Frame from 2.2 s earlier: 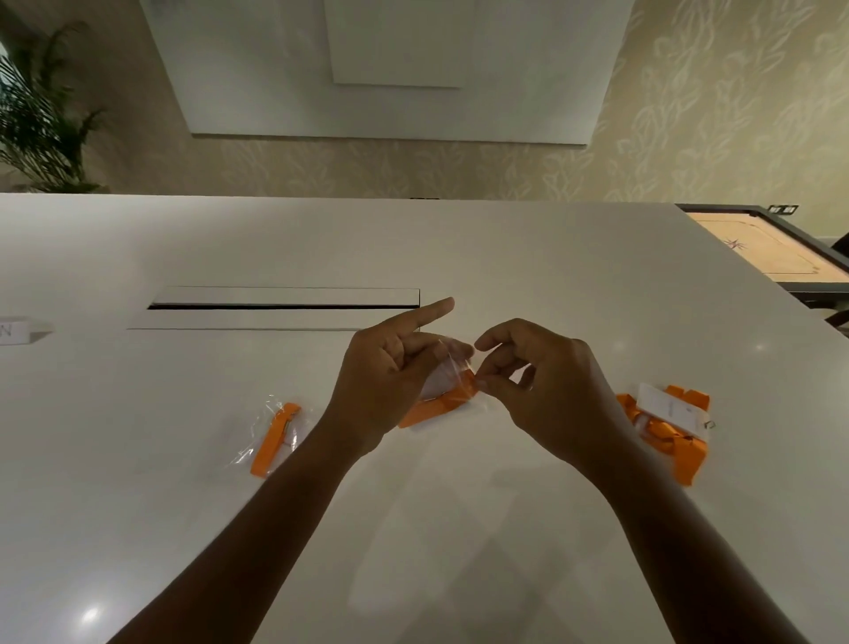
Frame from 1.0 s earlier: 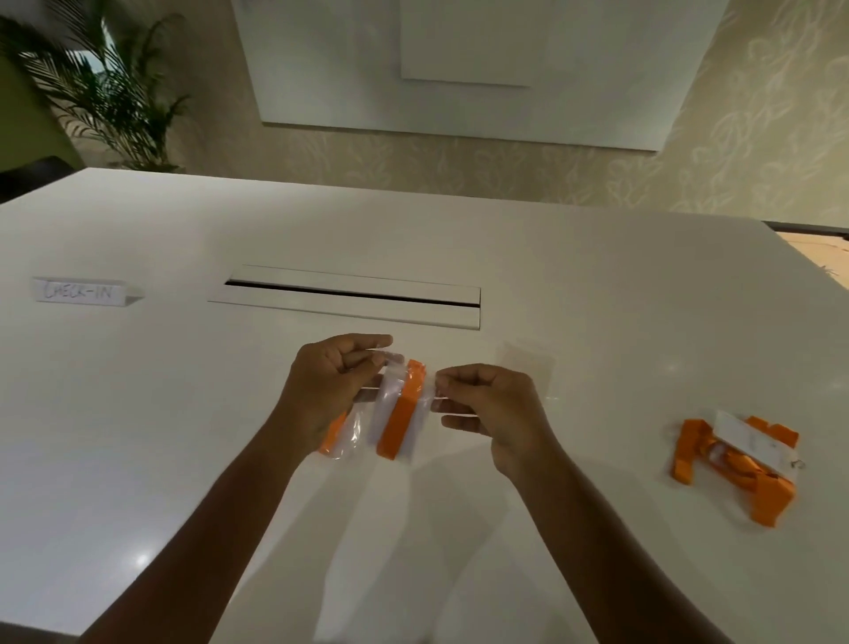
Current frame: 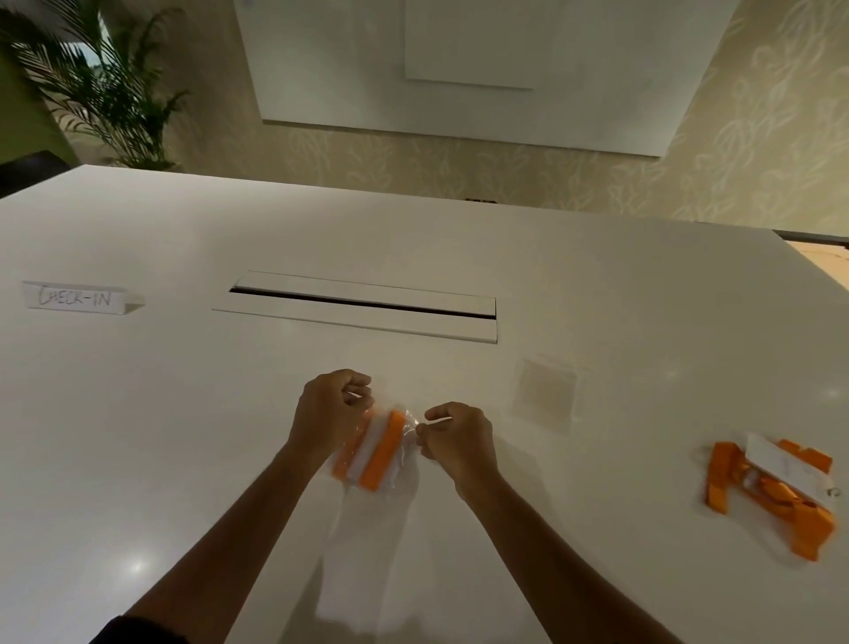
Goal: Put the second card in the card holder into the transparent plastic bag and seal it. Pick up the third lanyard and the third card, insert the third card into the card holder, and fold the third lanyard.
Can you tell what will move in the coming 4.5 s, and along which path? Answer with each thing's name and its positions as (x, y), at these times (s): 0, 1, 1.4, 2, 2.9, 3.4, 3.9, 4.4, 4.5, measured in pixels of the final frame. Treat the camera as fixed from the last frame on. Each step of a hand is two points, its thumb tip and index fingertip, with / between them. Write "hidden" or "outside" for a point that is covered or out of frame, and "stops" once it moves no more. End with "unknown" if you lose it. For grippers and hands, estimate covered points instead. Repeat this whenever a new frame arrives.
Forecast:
white card holder with orange lanyard: (788, 475) (788, 475) (789, 478) (766, 463) (724, 329) (623, 271) (630, 381) (610, 373) (596, 374)
left hand: (368, 396)/(364, 382) (622, 463)/(624, 441) (760, 518)/(752, 479) (770, 545)/(755, 486) (739, 345)/(748, 346) (639, 290)/(633, 288) (594, 379)/(610, 344) (566, 354)/(546, 300) (573, 363)/(537, 308)
right hand: (421, 430)/(426, 419) (719, 468)/(719, 451) (795, 483)/(800, 457) (778, 487)/(794, 456) (733, 382)/(793, 315) (661, 389)/(635, 372) (639, 417)/(613, 406) (632, 420)/(592, 423) (619, 420)/(582, 425)

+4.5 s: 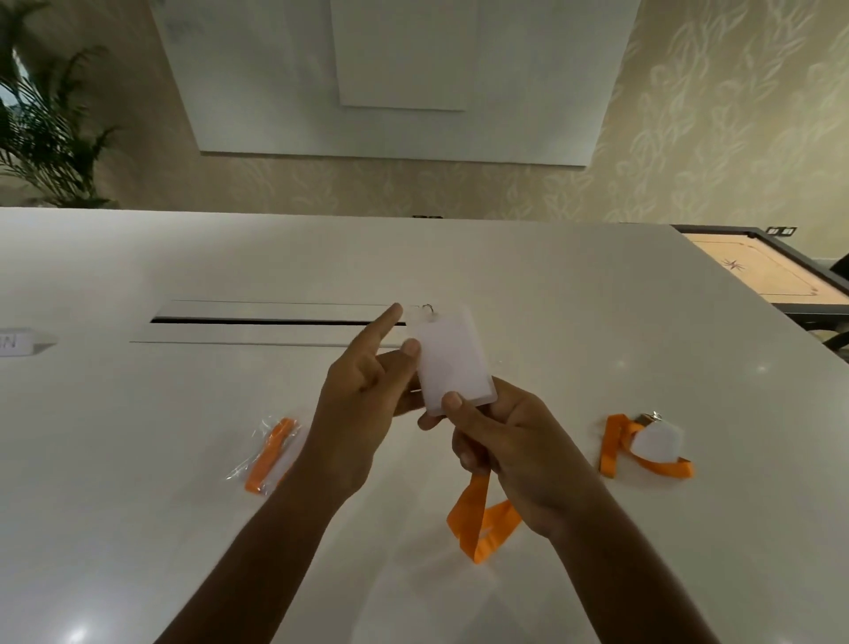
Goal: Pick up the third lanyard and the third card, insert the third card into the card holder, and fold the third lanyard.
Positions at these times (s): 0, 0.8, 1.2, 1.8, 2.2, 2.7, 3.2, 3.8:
white card holder with orange lanyard: (450, 359) (442, 372) (405, 356) (435, 424) (422, 394) (396, 372) (424, 437) (390, 408)
left hand: (414, 349)/(396, 305) (410, 381)/(403, 336) (386, 365)/(373, 328) (406, 423)/(420, 388) (391, 390)/(372, 344) (387, 395)/(393, 370) (391, 432)/(414, 402) (359, 412)/(367, 384)
right hand: (452, 393)/(434, 404) (482, 385)/(412, 425) (444, 420)/(409, 445) (477, 392)/(408, 444) (449, 407)/(411, 428) (448, 409)/(392, 452) (453, 404)/(406, 464) (422, 438)/(413, 480)

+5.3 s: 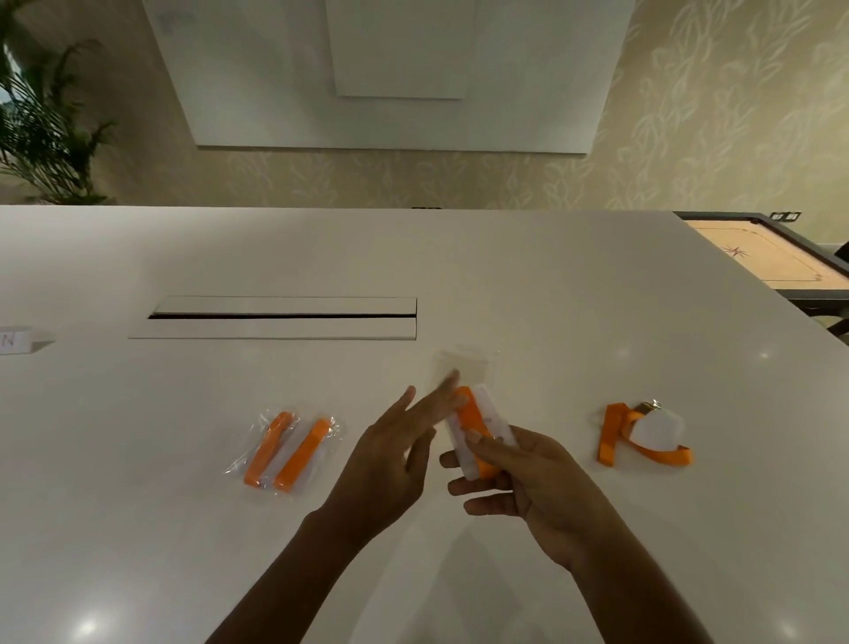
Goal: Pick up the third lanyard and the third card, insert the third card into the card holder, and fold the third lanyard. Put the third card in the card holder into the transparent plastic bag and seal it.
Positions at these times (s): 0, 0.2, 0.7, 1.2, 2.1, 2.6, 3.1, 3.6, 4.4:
white card holder with orange lanyard: (479, 430) (506, 423) (561, 427) (575, 431) (570, 437) (584, 446) (568, 408) (488, 413) (443, 388)
transparent plastic bag: (463, 369) (463, 369) (463, 369) (472, 365) (467, 363) (482, 381) (462, 398) (429, 441) (417, 433)
left hand: (433, 431)/(448, 379) (432, 389)/(424, 365) (490, 371)/(445, 356) (484, 374)/(443, 345) (454, 378)/(449, 337) (469, 362)/(462, 364) (457, 384)/(467, 376) (431, 415)/(441, 403) (374, 364)/(421, 405)
right hand: (472, 426)/(459, 429) (500, 424)/(493, 419) (556, 429)/(550, 425) (573, 436)/(563, 433) (566, 438)/(560, 437) (572, 454)/(578, 447) (564, 419)/(562, 394) (476, 427)/(476, 427) (447, 420)/(458, 432)

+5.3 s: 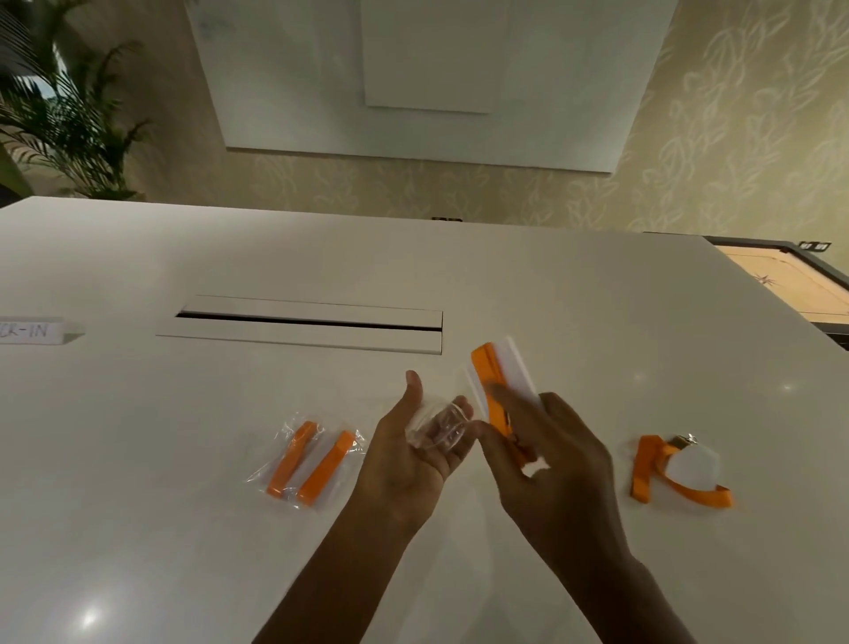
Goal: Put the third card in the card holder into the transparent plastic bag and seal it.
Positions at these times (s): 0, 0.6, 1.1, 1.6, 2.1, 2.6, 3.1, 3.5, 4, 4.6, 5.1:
white card holder with orange lanyard: (504, 396) (475, 466) (466, 474) (477, 462) (479, 455) (488, 442) (483, 454) (481, 474) (471, 470) (474, 449) (438, 459)
transparent plastic bag: (442, 425) (417, 394) (411, 391) (411, 385) (393, 381) (398, 387) (400, 393) (402, 395) (414, 415) (443, 430) (412, 445)
left hand: (419, 377)/(446, 395) (412, 373)/(439, 370) (399, 384)/(445, 364) (399, 385)/(439, 357) (414, 379)/(453, 379) (399, 395)/(440, 396) (415, 393)/(448, 390) (420, 417)/(455, 413) (440, 440)/(459, 422) (388, 408)/(430, 401) (382, 359)/(399, 334)
right hand: (480, 429)/(498, 380) (465, 487)/(488, 430) (475, 504)/(480, 439) (488, 497)/(491, 448) (488, 488)/(493, 438) (489, 483)/(506, 429) (484, 492)/(501, 435) (478, 511)/(496, 446) (488, 492)/(488, 449) (501, 477)/(484, 448) (469, 490)/(447, 465)

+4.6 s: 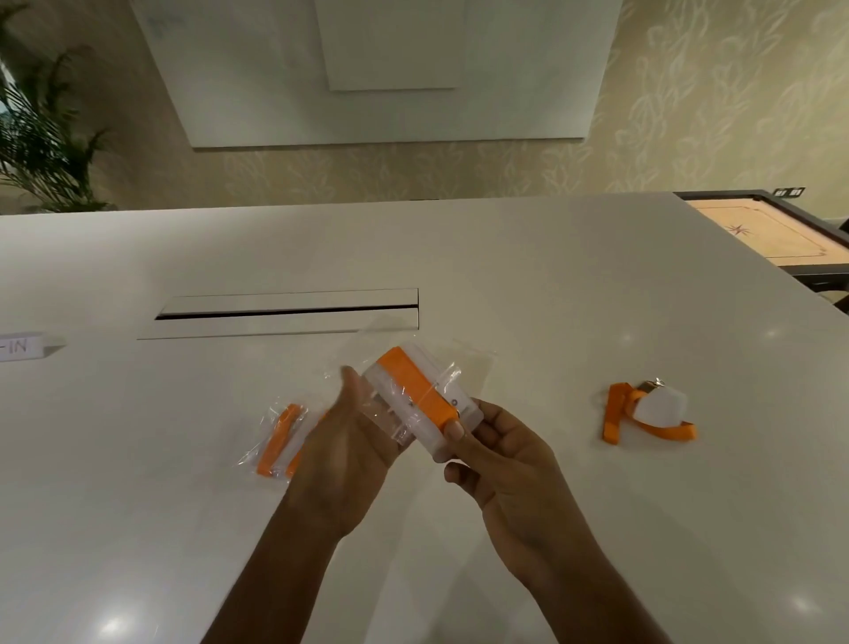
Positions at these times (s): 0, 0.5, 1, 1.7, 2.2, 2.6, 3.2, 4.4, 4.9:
white card holder with orange lanyard: (421, 394) (387, 406) (382, 391) (376, 386) (361, 386) (342, 402) (316, 441) (346, 448) (346, 448)
transparent plastic bag: (398, 385) (362, 396) (372, 391) (375, 389) (360, 387) (341, 406) (316, 443) (351, 450) (351, 450)
left hand: (349, 372)/(395, 366) (329, 322)/(358, 305) (379, 347)/(397, 314) (389, 358)/(395, 335) (380, 388)/(392, 375) (327, 426)/(305, 395) (322, 472)/(298, 436) (505, 415)/(489, 374) (641, 428)/(630, 383)
right hand: (454, 421)/(444, 401) (426, 436)/(410, 420) (418, 434)/(421, 423) (440, 410)/(428, 403) (393, 393)/(404, 391) (368, 383)/(378, 361) (341, 420)/(346, 404) (497, 391)/(500, 377) (653, 410)/(664, 390)

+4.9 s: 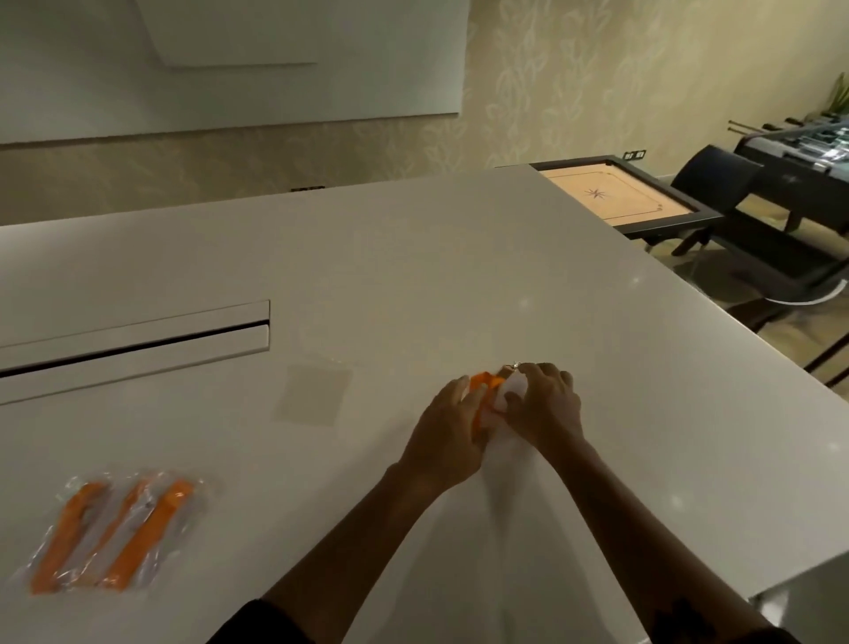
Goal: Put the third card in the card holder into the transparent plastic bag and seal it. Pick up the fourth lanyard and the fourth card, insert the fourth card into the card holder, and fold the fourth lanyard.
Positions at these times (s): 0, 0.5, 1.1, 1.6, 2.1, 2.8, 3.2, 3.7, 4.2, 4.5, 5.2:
white card holder with orange lanyard: (508, 392) (515, 394) (475, 395) (349, 364) (248, 389) (130, 423) (102, 433) (132, 452) (139, 481) (173, 460) (98, 470)
left hand: (493, 422)/(481, 376) (509, 445)/(495, 383) (447, 412)/(436, 388) (291, 374)/(290, 356) (201, 376)/(196, 359) (71, 382)/(76, 363) (10, 391)/(18, 377) (87, 441)/(106, 433) (150, 483)/(182, 480) (123, 468)/(185, 462) (51, 463)/(46, 451)
right hand: (508, 397)/(518, 373) (493, 410)/(531, 362) (469, 365)/(475, 342) (356, 359)/(357, 337) (262, 374)/(268, 349) (148, 435)/(144, 436) (157, 464)/(144, 482) (146, 484)/(141, 491) (99, 499)/(139, 476) (148, 462)/(186, 460) (172, 497)/(178, 451)

